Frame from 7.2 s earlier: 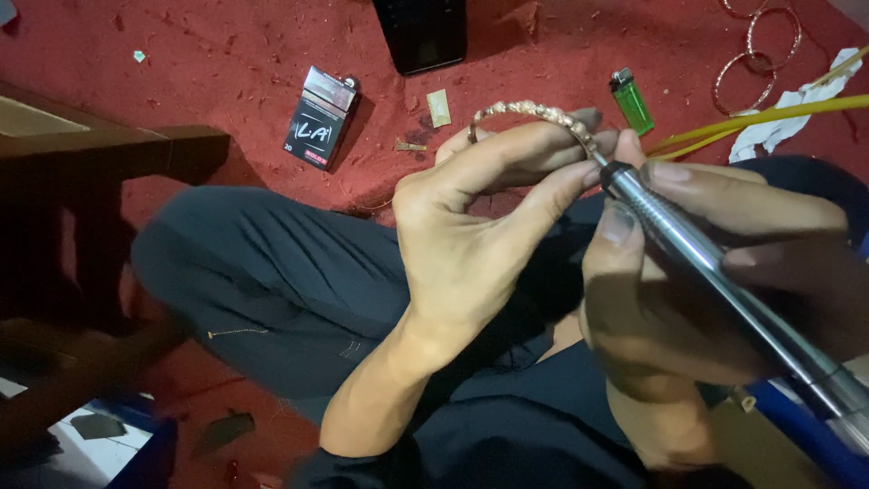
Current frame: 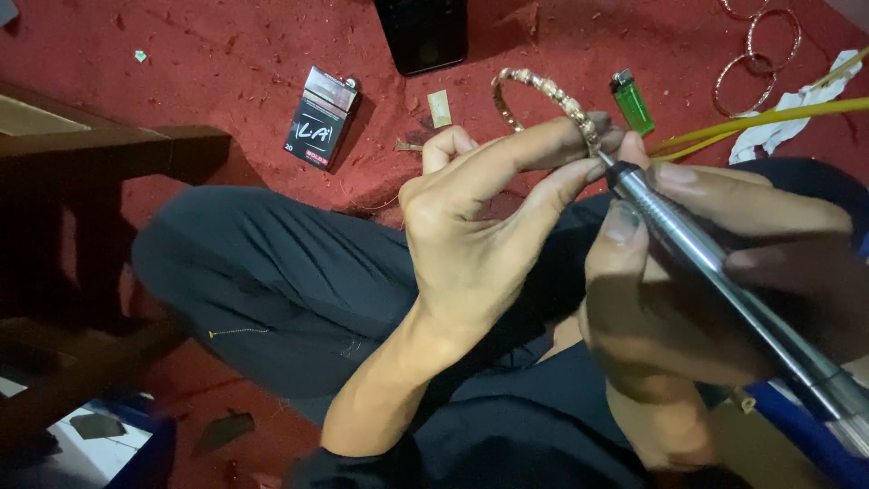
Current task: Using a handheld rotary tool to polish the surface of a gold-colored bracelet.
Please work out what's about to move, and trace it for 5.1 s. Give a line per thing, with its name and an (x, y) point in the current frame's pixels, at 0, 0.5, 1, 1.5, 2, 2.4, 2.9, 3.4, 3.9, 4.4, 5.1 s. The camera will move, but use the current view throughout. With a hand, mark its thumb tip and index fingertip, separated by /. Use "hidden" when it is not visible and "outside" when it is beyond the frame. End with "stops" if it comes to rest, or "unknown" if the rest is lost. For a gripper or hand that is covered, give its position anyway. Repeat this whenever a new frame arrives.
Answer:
gold beaded bracelet: (550, 106) (570, 99) (577, 96) (581, 98) (584, 96) (582, 95) (581, 88) (580, 89) (559, 108) (542, 169) (720, 200)
silver handheld rotary tool: (736, 296) (736, 299) (732, 296) (735, 295) (736, 295) (733, 293) (736, 293) (739, 293) (754, 310) outside hidden
left hand: (591, 164)/(589, 139) (587, 169)/(584, 130) (586, 169)/(586, 123) (592, 174)/(590, 115) (589, 172)/(598, 112) (592, 175)/(595, 110) (588, 165)/(586, 125) (589, 167)/(581, 113) (581, 185)/(573, 131) (570, 218)/(555, 153) (815, 350)/(790, 184)
right hand: (630, 182)/(700, 212) (633, 185)/(702, 222) (629, 183)/(702, 217) (632, 196)/(697, 211) (628, 199)/(675, 200) (625, 201)/(657, 191) (625, 207)/(645, 186) (620, 209)/(629, 179) (620, 198)/(619, 156) (856, 212)/outside unknown

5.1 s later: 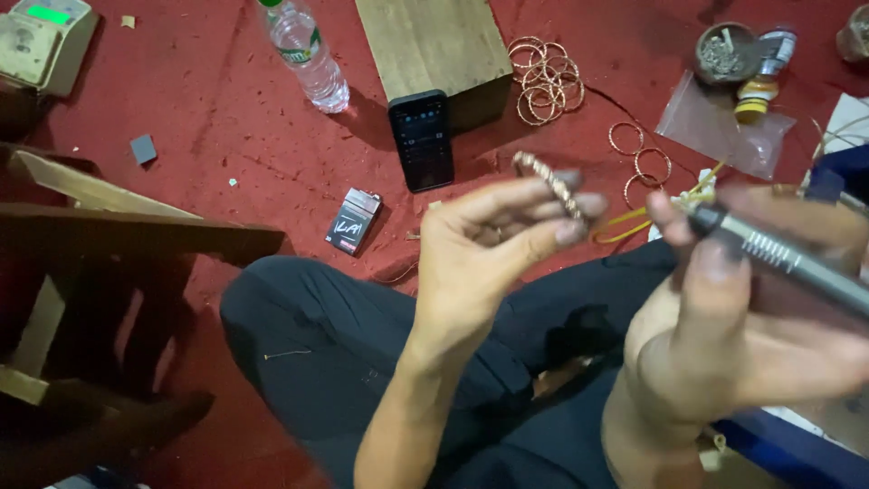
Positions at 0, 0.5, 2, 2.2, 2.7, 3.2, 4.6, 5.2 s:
gold beaded bracelet: (551, 182) (566, 254) (542, 241) (545, 230) (541, 198) (545, 206) (540, 212) (536, 207)
silver handheld rotary tool: (787, 262) (756, 420) (695, 421) (695, 404) (728, 382) (741, 394) (702, 397) (699, 388)
left hand: (578, 234)/(575, 180) (594, 324)/(590, 270) (577, 298)/(577, 276) (577, 286)/(577, 259) (565, 253)/(562, 211) (575, 260)/(571, 221) (582, 254)/(578, 245) (575, 259)/(565, 233)
right hand: (720, 233)/(789, 218) (660, 332)/(708, 345) (599, 313)/(737, 377) (601, 294)/(658, 294) (604, 255)/(736, 337) (613, 276)/(757, 358) (597, 265)/(706, 347) (593, 270)/(717, 350)

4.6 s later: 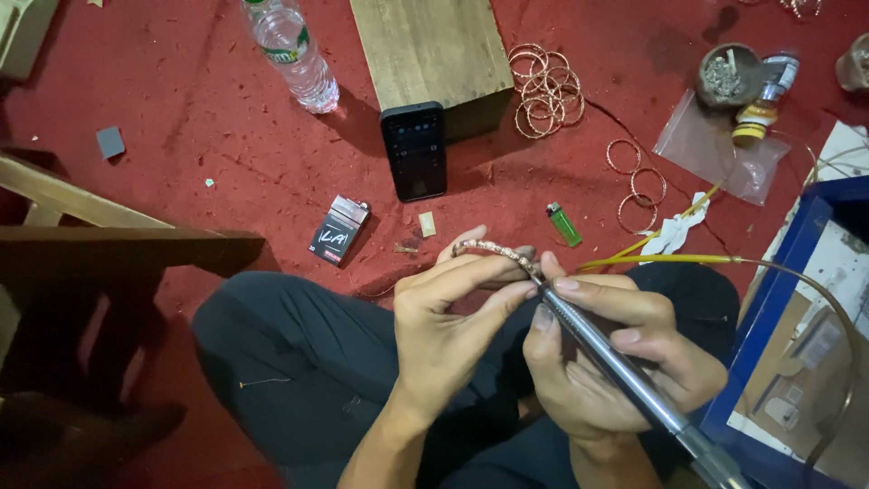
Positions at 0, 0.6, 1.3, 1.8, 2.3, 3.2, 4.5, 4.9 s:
gold beaded bracelet: (497, 255) (496, 252) (501, 248) (503, 246) (506, 245) (526, 233) stops
silver handheld rotary tool: (635, 384) (628, 375) (622, 375) (625, 376) (625, 374) (625, 373) (628, 368) (627, 366)
left hand: (534, 284)/(530, 277) (534, 289)/(522, 269) (531, 290)/(522, 259) (529, 290)/(523, 251) (528, 287)/(523, 248) (523, 278)/(521, 249) (524, 274)/(525, 254) (526, 275)/(523, 257)
right hand: (543, 291)/(631, 344) (540, 295)/(633, 342) (537, 295)/(624, 338) (534, 294)/(625, 334) (538, 293)/(625, 331) (544, 295)/(628, 330) stops

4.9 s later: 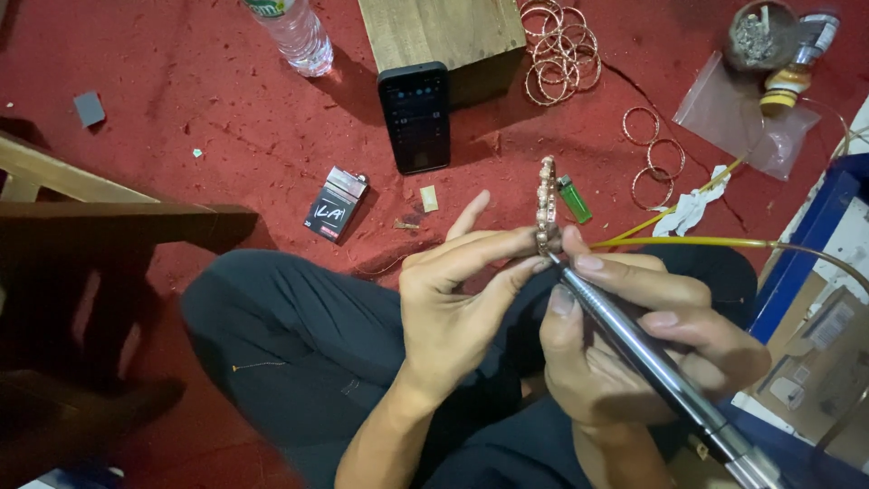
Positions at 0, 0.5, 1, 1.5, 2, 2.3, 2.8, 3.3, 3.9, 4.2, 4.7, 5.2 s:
gold beaded bracelet: (546, 206) (536, 206) (529, 205) (518, 203) (520, 207) (527, 208) (534, 208) (535, 210) (527, 211) (526, 212) (519, 212) (527, 209)
silver handheld rotary tool: (660, 369) (658, 369) (653, 367) (648, 365) (648, 365) (646, 363) (648, 362) (643, 361) (636, 360) (629, 358) (626, 356) (623, 352)
left hand: (541, 260)/(538, 239) (544, 260)/(543, 245) (541, 263)/(537, 246) (538, 259)/(536, 244) (542, 260)/(535, 239) (541, 261)/(536, 243) (546, 261)/(540, 233) (542, 262)/(535, 232) (541, 268)/(529, 230) stops
right hand: (566, 276)/(665, 323) (567, 273)/(663, 325) (559, 275)/(657, 325) (556, 274)/(651, 323) (555, 271)/(654, 322) (557, 274)/(650, 324) (559, 266)/(653, 322) (557, 276)/(644, 318) (556, 268)/(635, 309) (550, 271)/(635, 315) (542, 268)/(628, 313) (545, 259)/(617, 292)

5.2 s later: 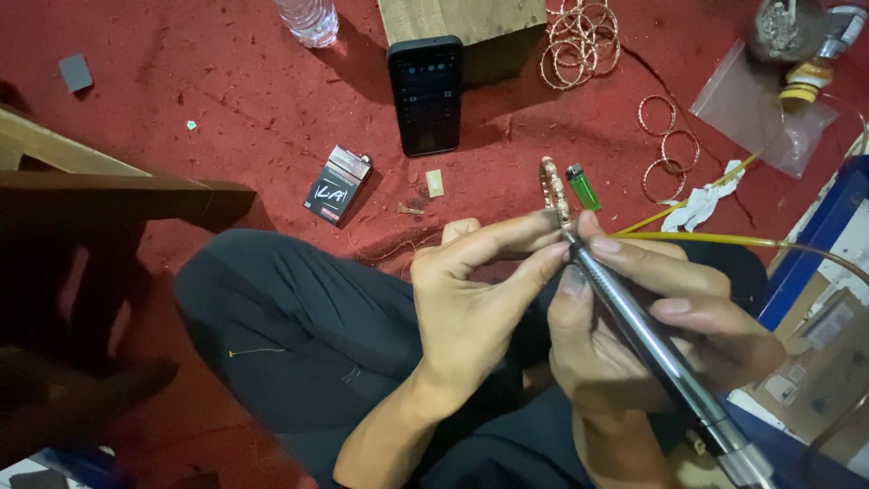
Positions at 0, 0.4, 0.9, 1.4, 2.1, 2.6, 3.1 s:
gold beaded bracelet: (557, 198) (567, 198) (563, 195) (564, 198) (547, 202) (538, 204) (533, 207)
silver handheld rotary tool: (665, 359) (714, 339) (748, 315) (729, 358) (708, 365) (703, 359) (699, 356)
left hand: (568, 250)/(554, 221) (579, 259)/(568, 212) (574, 256)/(567, 195) (569, 252)/(567, 203) (567, 258)/(555, 218) (571, 252)/(560, 227) (571, 252)/(553, 228)
right hand: (578, 253)/(661, 294) (625, 257)/(724, 299) (648, 252)/(753, 272) (630, 275)/(750, 312) (609, 271)/(727, 323) (604, 266)/(719, 308) (608, 259)/(716, 306)

